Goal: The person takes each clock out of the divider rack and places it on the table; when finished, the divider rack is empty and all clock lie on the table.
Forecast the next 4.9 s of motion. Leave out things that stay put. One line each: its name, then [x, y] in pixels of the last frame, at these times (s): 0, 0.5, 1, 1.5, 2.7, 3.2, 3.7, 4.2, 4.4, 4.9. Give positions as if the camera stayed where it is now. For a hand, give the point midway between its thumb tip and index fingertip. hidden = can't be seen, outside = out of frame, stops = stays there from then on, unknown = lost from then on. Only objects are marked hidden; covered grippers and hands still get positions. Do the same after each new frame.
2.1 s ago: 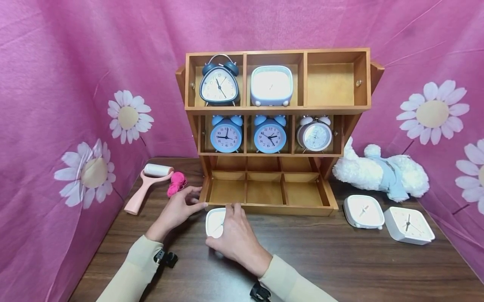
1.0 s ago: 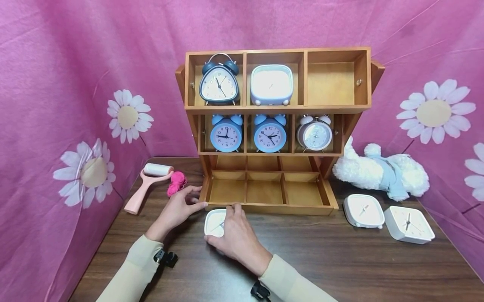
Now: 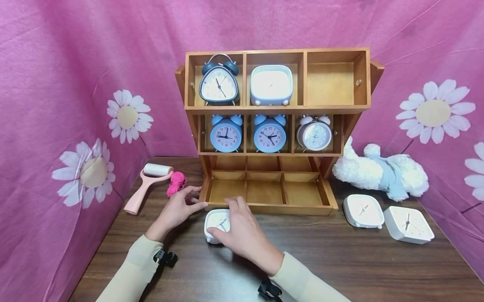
right hand: [221, 216] [243, 194] [286, 171] [325, 144] [325, 138] [325, 138] [326, 138] [327, 137] [329, 137] [332, 139]

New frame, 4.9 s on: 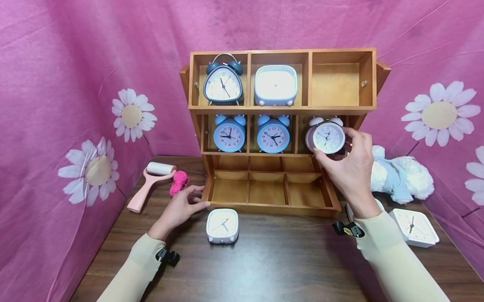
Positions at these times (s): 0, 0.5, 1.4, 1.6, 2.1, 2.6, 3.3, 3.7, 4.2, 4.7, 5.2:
white round twin-bell alarm clock: [327, 137] [324, 145] [307, 184] [301, 193] [292, 205] [280, 222] [269, 232] [266, 232] stops
right hand: [337, 140] [334, 149] [317, 189] [311, 198] [300, 212] [287, 227] [275, 236] [271, 236] [267, 235] [267, 231] [267, 229]

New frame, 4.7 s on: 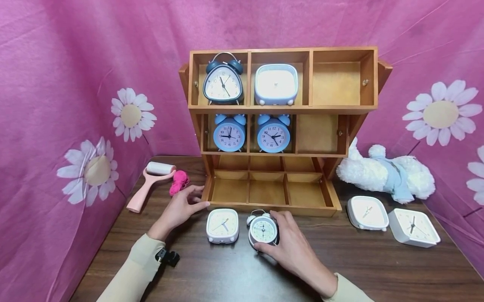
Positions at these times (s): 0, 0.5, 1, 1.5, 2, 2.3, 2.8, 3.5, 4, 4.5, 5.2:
right hand: [267, 232] [267, 229] [268, 218] [282, 190] [286, 170] [286, 157] [282, 145] [277, 134] stops

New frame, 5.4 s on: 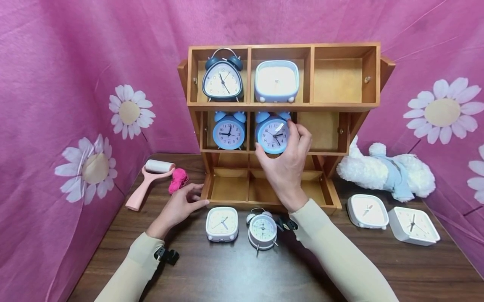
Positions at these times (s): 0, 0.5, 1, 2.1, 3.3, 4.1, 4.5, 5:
blue round twin-bell alarm clock: [274, 135] [275, 145] [283, 157] [299, 190] [301, 237] [298, 235] stops
right hand: [277, 131] [280, 142] [287, 155] [303, 188] [303, 235] [300, 237] [300, 236] [300, 231]

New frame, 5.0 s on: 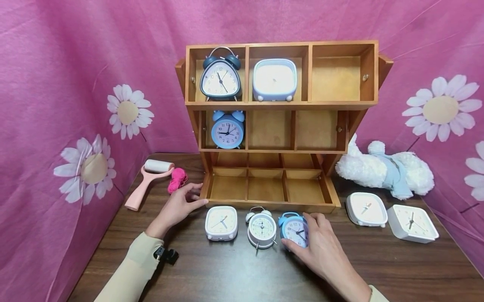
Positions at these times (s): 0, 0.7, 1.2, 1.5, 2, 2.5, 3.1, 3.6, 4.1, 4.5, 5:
right hand: [299, 230] [299, 224] [297, 221] [290, 209] [265, 176] [243, 143] [231, 134] [231, 131] [228, 129] [229, 128] [226, 125]

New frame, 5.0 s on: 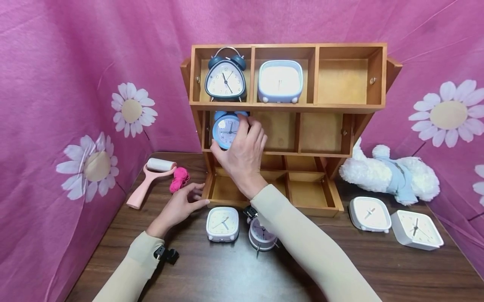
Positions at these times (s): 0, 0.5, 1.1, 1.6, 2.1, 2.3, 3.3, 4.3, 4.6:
blue round twin-bell alarm clock: [228, 132] [227, 139] [231, 143] [248, 155] [275, 172] [283, 175] [337, 217] [340, 241] [338, 240]
right hand: [230, 126] [227, 133] [233, 138] [250, 150] [277, 169] [286, 173] [341, 216] [346, 239] [344, 239]

